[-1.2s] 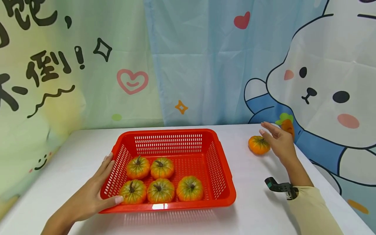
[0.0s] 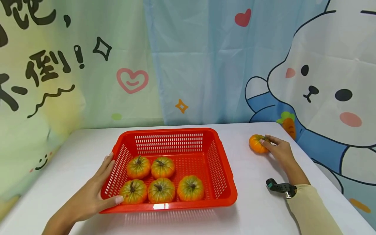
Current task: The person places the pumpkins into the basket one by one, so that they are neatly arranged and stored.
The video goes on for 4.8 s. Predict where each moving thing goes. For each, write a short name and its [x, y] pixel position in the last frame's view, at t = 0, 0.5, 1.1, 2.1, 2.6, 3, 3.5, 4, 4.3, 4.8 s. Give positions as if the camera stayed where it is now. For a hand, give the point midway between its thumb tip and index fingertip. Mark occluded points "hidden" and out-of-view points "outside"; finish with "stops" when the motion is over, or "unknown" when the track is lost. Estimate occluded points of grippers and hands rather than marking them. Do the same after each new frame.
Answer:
small orange pumpkin: [259, 144] [255, 147] [251, 145] [239, 136] [229, 134] [215, 136] [198, 142] [190, 153] [189, 157] [190, 163]
right hand: [266, 137] [260, 139] [256, 136] [246, 128] [234, 127] [221, 128] [204, 135] [193, 146] [191, 151] [191, 156]

